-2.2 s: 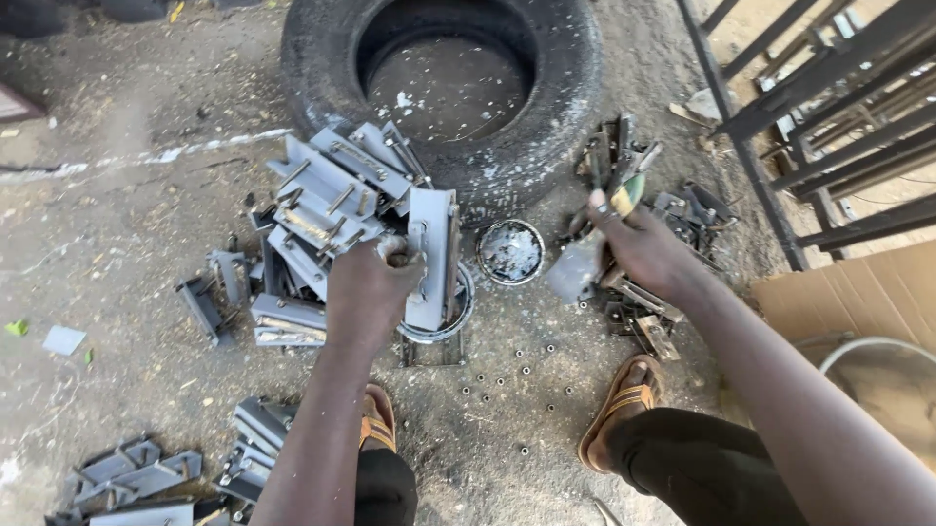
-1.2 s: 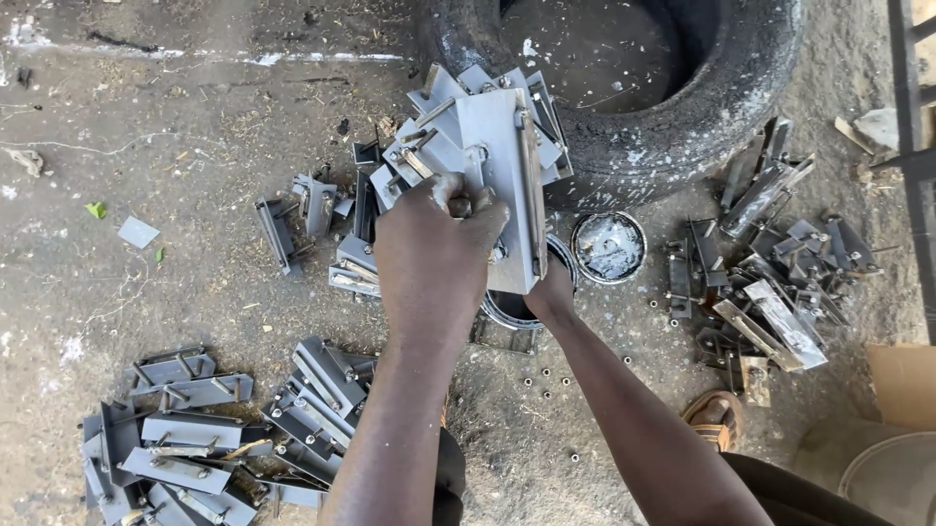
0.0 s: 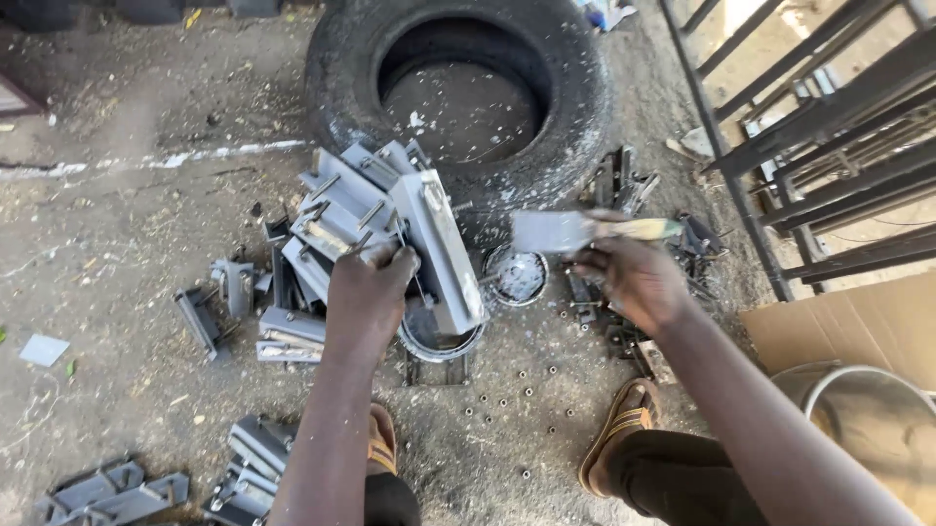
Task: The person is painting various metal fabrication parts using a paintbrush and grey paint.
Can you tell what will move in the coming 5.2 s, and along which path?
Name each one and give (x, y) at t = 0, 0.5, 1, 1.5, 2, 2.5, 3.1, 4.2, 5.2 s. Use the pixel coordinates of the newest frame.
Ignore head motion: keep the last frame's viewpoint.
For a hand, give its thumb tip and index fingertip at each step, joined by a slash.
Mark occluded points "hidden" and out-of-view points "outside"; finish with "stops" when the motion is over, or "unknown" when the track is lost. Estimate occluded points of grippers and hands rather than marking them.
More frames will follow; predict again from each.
grey metal bracket with bolts: (437, 251) (553, 293) (553, 306) (554, 304) (549, 304) (522, 262) (500, 241) (498, 243) (471, 251)
paintbrush with green-tipped wooden handle: (592, 231) (684, 219) (703, 216) (709, 217) (672, 245) (668, 278) (650, 301) (645, 308) (643, 341)
left hand: (410, 265)/(404, 263) (526, 284)/(522, 267) (533, 298)/(534, 287) (538, 299)/(539, 290) (526, 296)/(522, 276) (504, 268)/(490, 259) (497, 271)/(484, 260) (467, 270)/(462, 255) (439, 266)/(436, 259)
right hand: (596, 242)/(590, 213) (693, 218)/(686, 200) (707, 215)/(691, 199) (712, 211)/(700, 197) (669, 241)/(651, 236) (666, 280)/(645, 268) (644, 302)/(628, 299) (645, 319)/(625, 304) (642, 351)/(627, 351)

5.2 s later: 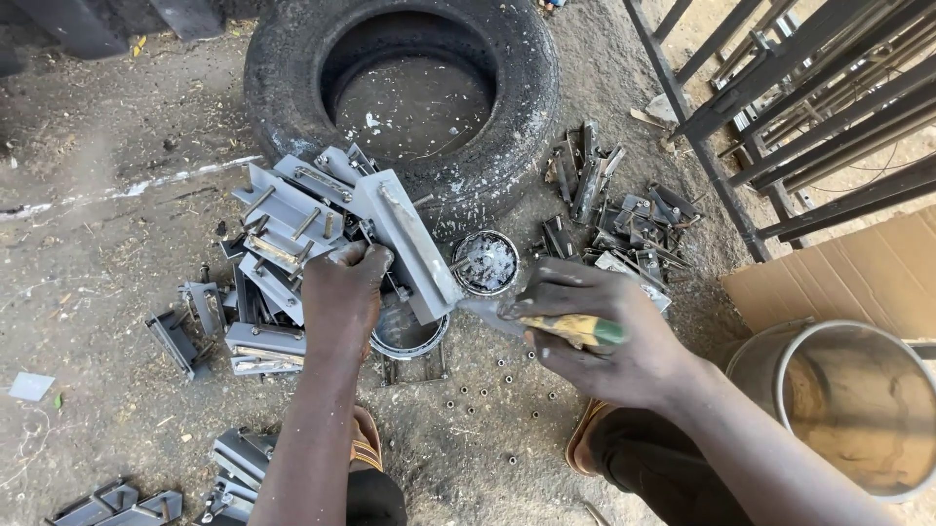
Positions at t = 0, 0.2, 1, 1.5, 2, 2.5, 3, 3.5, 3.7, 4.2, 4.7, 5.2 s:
grey metal bracket with bolts: (407, 245) (417, 249) (478, 293) (499, 303) (489, 292) (474, 266) (479, 274) (454, 277) (433, 268) (369, 261) (271, 253) (394, 271)
paintbrush with green-tipped wooden handle: (538, 321) (528, 316) (573, 287) (598, 226) (602, 221) (569, 250) (526, 272) (577, 259) (620, 234) (567, 246) (479, 262) (478, 253)
left hand: (373, 264)/(374, 257) (389, 270)/(389, 260) (460, 293)/(450, 283) (474, 301)/(461, 288) (467, 291)/(466, 290) (443, 281)/(447, 266) (473, 267)/(452, 282) (458, 271)/(422, 266) (433, 275)/(419, 259) (335, 276)/(361, 244) (244, 287)/(263, 246) (385, 290)/(392, 236)
right hand: (539, 332)/(522, 333) (535, 328)/(517, 330) (559, 300)/(536, 289) (582, 236)/(573, 211) (574, 262)/(564, 250) (560, 279)/(552, 286) (505, 308)/(498, 297) (556, 261)/(542, 259) (610, 213)/(592, 235) (552, 228)/(546, 237) (451, 247)/(449, 273) (434, 272)/(437, 258)

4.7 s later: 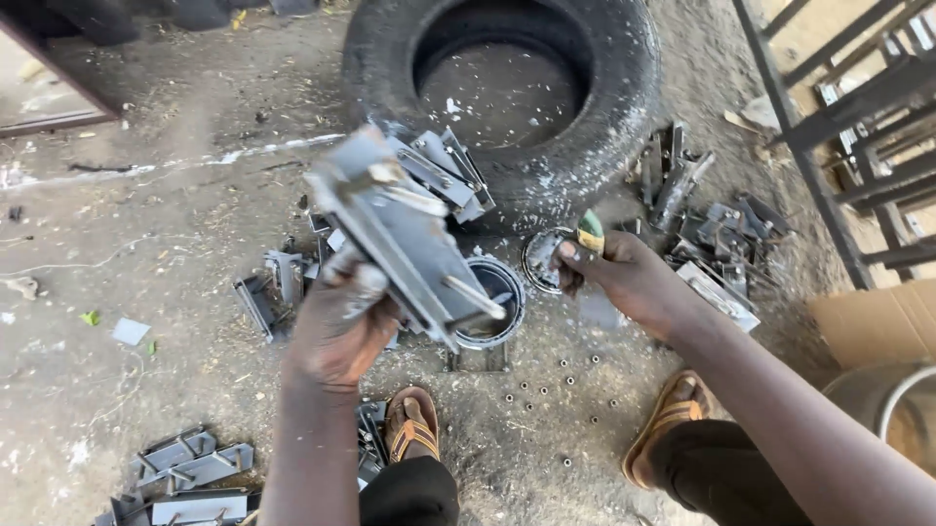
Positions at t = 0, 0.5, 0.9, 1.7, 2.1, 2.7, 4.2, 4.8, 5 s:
grey metal bracket with bolts: (401, 238) (518, 268) (538, 269) (521, 253) (438, 221) (380, 221) (505, 245) (578, 261) (570, 252)
paintbrush with green-tipped wooden handle: (592, 266) (612, 259) (612, 256) (633, 255) (581, 268) hidden (729, 212) (696, 248) (723, 236)
left hand: (376, 270)/(391, 230) (509, 287)/(513, 232) (507, 288)/(518, 247) (482, 271)/(492, 245) (415, 249)/(432, 212) (350, 239)/(361, 213) (476, 249)/(475, 239) (559, 262)/(558, 254) (545, 255)/(546, 255)
right hand: (564, 247)/(556, 273) (564, 274)/(564, 259) (573, 289)/(576, 275) (583, 264)/(588, 257) (580, 253)/(583, 276) (475, 296)/(477, 295) (792, 204)/(763, 214) (707, 249)/(686, 253) (747, 234)/(726, 231)

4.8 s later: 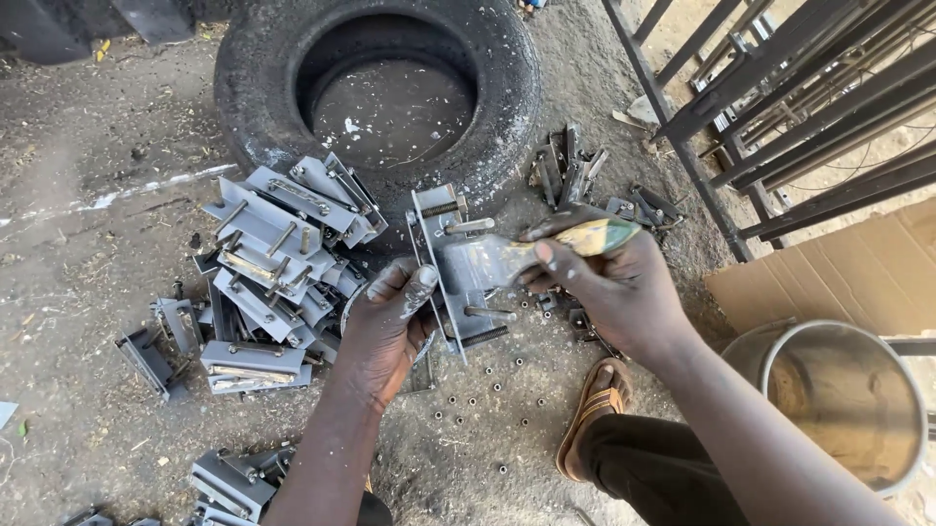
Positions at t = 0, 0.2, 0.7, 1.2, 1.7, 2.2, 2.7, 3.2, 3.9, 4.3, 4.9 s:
grey metal bracket with bolts: (450, 273) (437, 266) (434, 262) (436, 262) (376, 240) (371, 243) (382, 241) (351, 226) (378, 216) (386, 226) (373, 232)
paintbrush with green-tipped wooden handle: (534, 251) (555, 237) (552, 228) (532, 246) (535, 264) (523, 273) (554, 247) (594, 213) (490, 312) (488, 275) (505, 285)
left hand: (430, 277)/(432, 269) (410, 272)/(414, 272) (410, 268)/(412, 269) (406, 276)/(409, 273) (359, 252)/(365, 245) (352, 261)/(359, 250) (358, 259)/(364, 244) (337, 261)/(329, 237) (369, 254)/(359, 224) (389, 264)/(379, 236) (368, 269)/(357, 236)
right hand: (541, 252)/(528, 257) (572, 233)/(558, 232) (570, 230)/(560, 221) (558, 244)/(543, 239) (548, 250)/(537, 251) (535, 262)/(527, 261) (564, 241)/(553, 237) (640, 209)/(632, 199) (478, 329)/(468, 291) (493, 297)/(492, 286) (507, 315)/(503, 282)

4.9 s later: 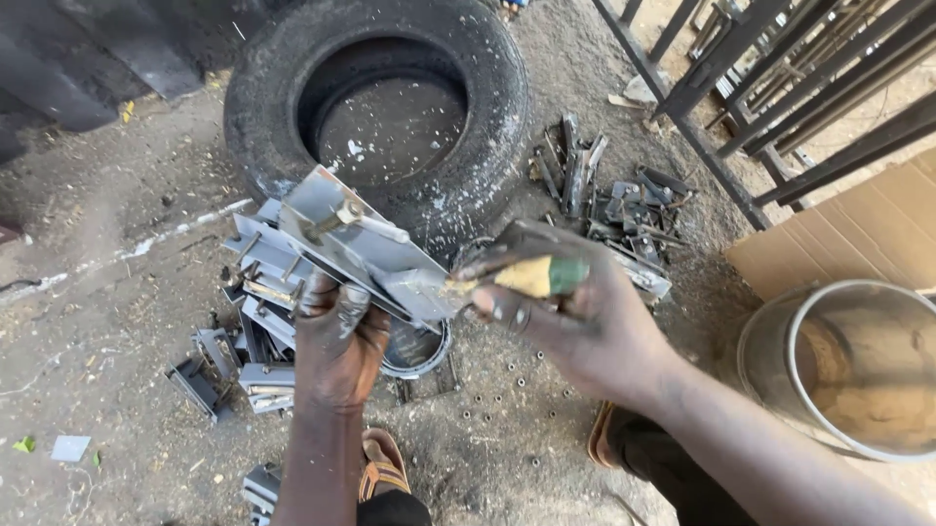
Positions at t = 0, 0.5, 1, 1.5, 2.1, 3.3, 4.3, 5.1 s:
grey metal bracket with bolts: (366, 248) (342, 249) (407, 256) (389, 268) (412, 284) (455, 300) (234, 290) (340, 288)
paintbrush with green-tipped wooden handle: (480, 283) (496, 292) (484, 281) (501, 305) (510, 263) (624, 185) (396, 335) (513, 189)
left hand: (365, 283)/(352, 253) (343, 292)/(333, 251) (401, 301)/(396, 259) (379, 300)/(377, 261) (394, 308)/(390, 273) (423, 299)/(436, 300) (200, 308)/(223, 295) (299, 277)/(339, 273)
right hand: (483, 311)/(478, 281) (499, 297)/(481, 288) (490, 312)/(475, 283) (508, 325)/(477, 302) (533, 266)/(509, 253) (622, 177)/(617, 181) (388, 334)/(405, 352) (535, 174)/(542, 179)

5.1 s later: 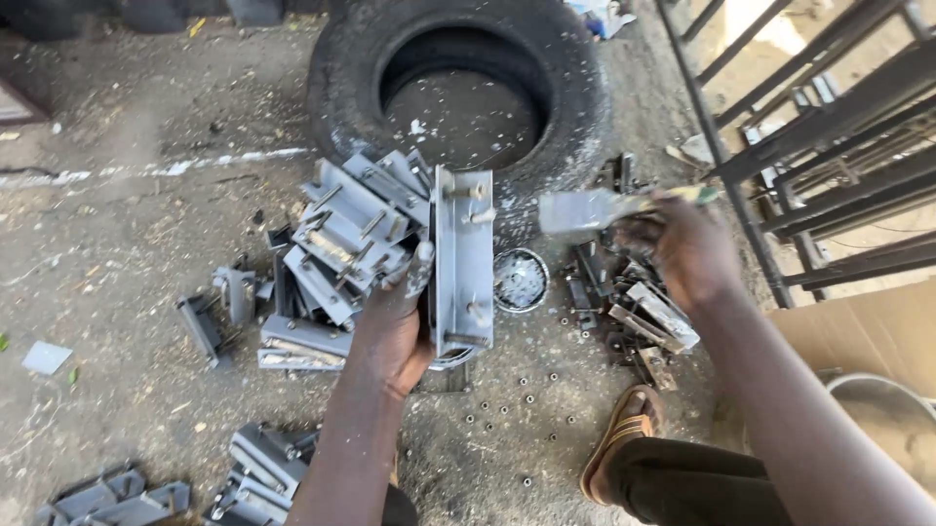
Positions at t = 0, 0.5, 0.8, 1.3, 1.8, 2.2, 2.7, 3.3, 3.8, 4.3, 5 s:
grey metal bracket with bolts: (462, 260) (548, 295) (552, 292) (541, 288) (538, 284) (538, 284) (535, 261) (507, 254) (544, 279) (562, 271) (563, 272)
paintbrush with green-tipped wooden handle: (626, 207) (697, 228) (694, 227) (730, 206) (706, 211) (702, 210) (740, 182) (675, 265) (620, 288) (627, 276) (625, 278)
left hand: (432, 238)/(458, 244) (529, 283)/(535, 284) (538, 278)/(538, 277) (530, 273)/(533, 271) (518, 280)/(527, 258) (522, 286)/(526, 264) (511, 273)/(517, 261) (482, 269)/(481, 268) (514, 278)/(519, 274) (497, 267)/(501, 265) (528, 281)/(517, 273)
right hand: (656, 199)/(658, 206) (723, 226)/(711, 219) (719, 230)/(709, 220) (756, 203)/(742, 194) (727, 218)/(722, 205) (721, 216)/(708, 202) (767, 195)/(761, 178) (664, 244)/(644, 234) (580, 275)/(576, 268) (592, 274)/(585, 265) (591, 270)/(588, 267)

